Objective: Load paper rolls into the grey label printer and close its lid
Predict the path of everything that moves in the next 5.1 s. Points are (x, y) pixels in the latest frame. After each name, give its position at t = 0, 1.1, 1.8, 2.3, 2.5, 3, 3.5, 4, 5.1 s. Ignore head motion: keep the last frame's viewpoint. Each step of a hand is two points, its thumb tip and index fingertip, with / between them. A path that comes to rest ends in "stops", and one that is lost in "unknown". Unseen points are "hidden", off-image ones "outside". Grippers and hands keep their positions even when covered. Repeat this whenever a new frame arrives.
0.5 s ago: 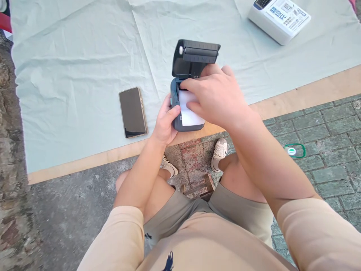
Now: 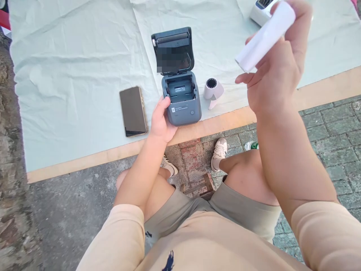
grey label printer: (181, 96) (182, 97) (184, 102) (185, 103) (185, 102) (182, 101) (181, 100) (185, 102) (187, 101)
white paper roll with narrow core: (266, 36) (248, 78) stops
paper roll with wide black core: (211, 89) (213, 76) (185, 92) (186, 92) (186, 84) (177, 96) (181, 100) (187, 105) (187, 100)
left hand: (168, 94)/(177, 94) (170, 94)/(178, 94) (177, 97)/(178, 94) (178, 98)/(178, 94) (178, 97)/(179, 94) (168, 93)/(177, 96) (173, 98)/(177, 95) (182, 114)/(181, 98) (167, 95)/(179, 93)
right hand: (201, 87)/(204, 72) (208, 87)/(212, 66) (191, 103)/(178, 89) (186, 97)/(177, 93) (187, 94)/(182, 84) (179, 95)/(183, 105) (182, 79)/(191, 98) (207, 58)/(214, 29) (196, 63)/(207, 87)

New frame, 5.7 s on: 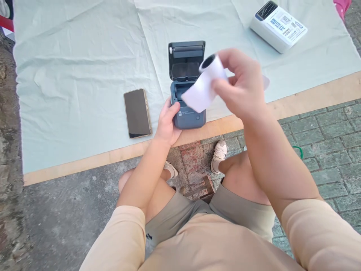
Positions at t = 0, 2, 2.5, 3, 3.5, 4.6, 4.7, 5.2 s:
white paper roll with narrow core: (266, 82) (256, 92) (274, 58) (248, 64) (203, 75) (194, 92) (194, 90) (194, 95)
paper roll with wide black core: (210, 72) (223, 88) (223, 88) (223, 88) (223, 88) hidden hidden hidden
left hand: (178, 98)/(180, 96) (177, 97)/(180, 96) (177, 97)/(180, 96) (177, 99)/(180, 96) (178, 98)/(179, 97) (186, 102)/(180, 96) stops
right hand: (211, 87)/(207, 74) (246, 97)/(248, 86) (271, 63)/(276, 52) unknown

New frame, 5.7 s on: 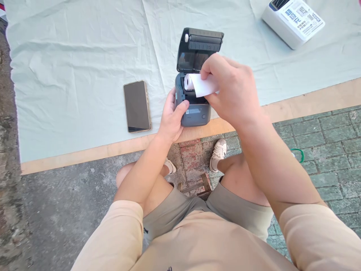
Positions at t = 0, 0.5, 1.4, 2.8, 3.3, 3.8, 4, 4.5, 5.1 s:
white paper roll with narrow core: (199, 84) (196, 90) (195, 102) (193, 96) (201, 104) (262, 40) (286, 43) (259, 66) (261, 68)
paper roll with wide black core: (230, 84) (230, 84) (230, 84) (230, 84) (230, 84) (230, 84) (230, 84) (230, 84) (234, 70)
left hand: (190, 96)/(183, 89) (189, 99)/(182, 90) (192, 113)/(183, 90) (167, 84)/(184, 86) (189, 102)/(189, 89) (178, 88)/(183, 90) (173, 84)/(182, 90) (176, 89)/(183, 90) (181, 91)/(184, 88)
right hand: (212, 90)/(199, 85) (201, 92)/(193, 96) (213, 63)/(224, 26) (208, 66)/(218, 76) (209, 99)/(198, 95) (256, 53)/outside (284, 37)/(268, 37) (250, 78)/(261, 53) (224, 76)/(239, 55)

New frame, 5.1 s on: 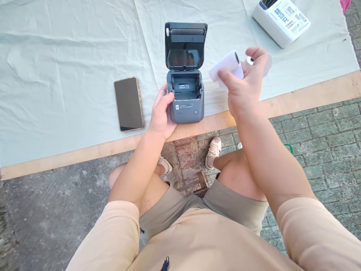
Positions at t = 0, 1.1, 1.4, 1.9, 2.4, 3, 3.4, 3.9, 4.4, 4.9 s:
grey label printer: (185, 94) (182, 96) (185, 97) (186, 98) (184, 97) (183, 95) (190, 100) (190, 100) (184, 93) (184, 93)
paper roll with wide black core: (226, 68) (178, 91) (186, 96) (188, 109) (185, 110) (182, 94) (192, 96) (197, 81) (220, 78) (219, 81)
left hand: (173, 88)/(177, 85) (173, 86)/(176, 91) (182, 98)/(178, 86) (186, 107)/(179, 89) (167, 86)/(178, 88) (158, 80)/(178, 89) (177, 90)/(184, 89) (178, 89)/(183, 90) (167, 81)/(180, 89) (168, 81)/(179, 89)
right hand: (217, 74)/(231, 53) (177, 97)/(179, 108) (202, 75)/(204, 62) (195, 73)/(196, 50) (177, 91)/(184, 68) (196, 73)/(211, 72) (193, 87)/(183, 88) (198, 92)/(199, 75) (206, 84)/(218, 76) (254, 57)/(263, 61)

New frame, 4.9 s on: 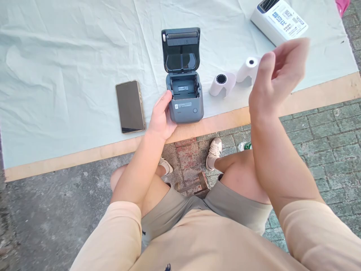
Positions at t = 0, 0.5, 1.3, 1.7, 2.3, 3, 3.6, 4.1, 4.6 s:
grey label printer: (184, 96) (185, 95) (188, 101) (185, 101) (188, 103) (184, 101) (187, 100) (184, 100) (179, 98)
white paper roll with narrow core: (248, 69) (256, 57) (187, 94) (183, 97) (188, 100) (188, 102) (187, 103) (185, 105) (178, 102)
left hand: (168, 84)/(179, 92) (169, 84)/(180, 90) (176, 88)/(180, 93) (178, 92)/(180, 96) (186, 109)/(184, 95) (178, 97)/(183, 99) (188, 112)/(182, 92) (188, 112)/(180, 91) (184, 106)/(180, 91)
right hand: (253, 60)/(261, 64) (246, 66)/(270, 52) (187, 94)/(185, 101) (179, 101)/(182, 111) (203, 72)/(217, 89) (184, 104)/(184, 80) (185, 86)/(197, 68) (185, 93)/(179, 82) unknown

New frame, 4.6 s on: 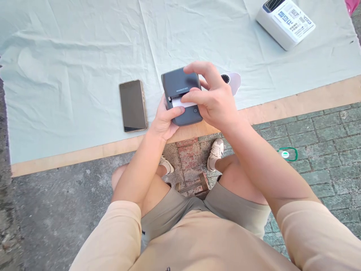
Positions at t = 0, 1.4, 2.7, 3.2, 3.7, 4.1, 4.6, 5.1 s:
grey label printer: (182, 97) (189, 101) (192, 103) (186, 96) (187, 97) (188, 97) (191, 103) (186, 99)
white paper roll with narrow core: (181, 102) (197, 110) (214, 77) (264, 66) (267, 72) stops
paper roll with wide black core: (227, 81) (227, 81) (227, 81) (227, 81) (227, 81) (237, 54) (192, 89) (182, 94)
left hand: (187, 105)/(183, 91) (170, 90)/(184, 95) (177, 92)/(184, 92) (170, 85)/(180, 90) (174, 87)/(182, 90) (175, 89)/(183, 91) (180, 91)/(183, 92) (179, 91)/(182, 94)

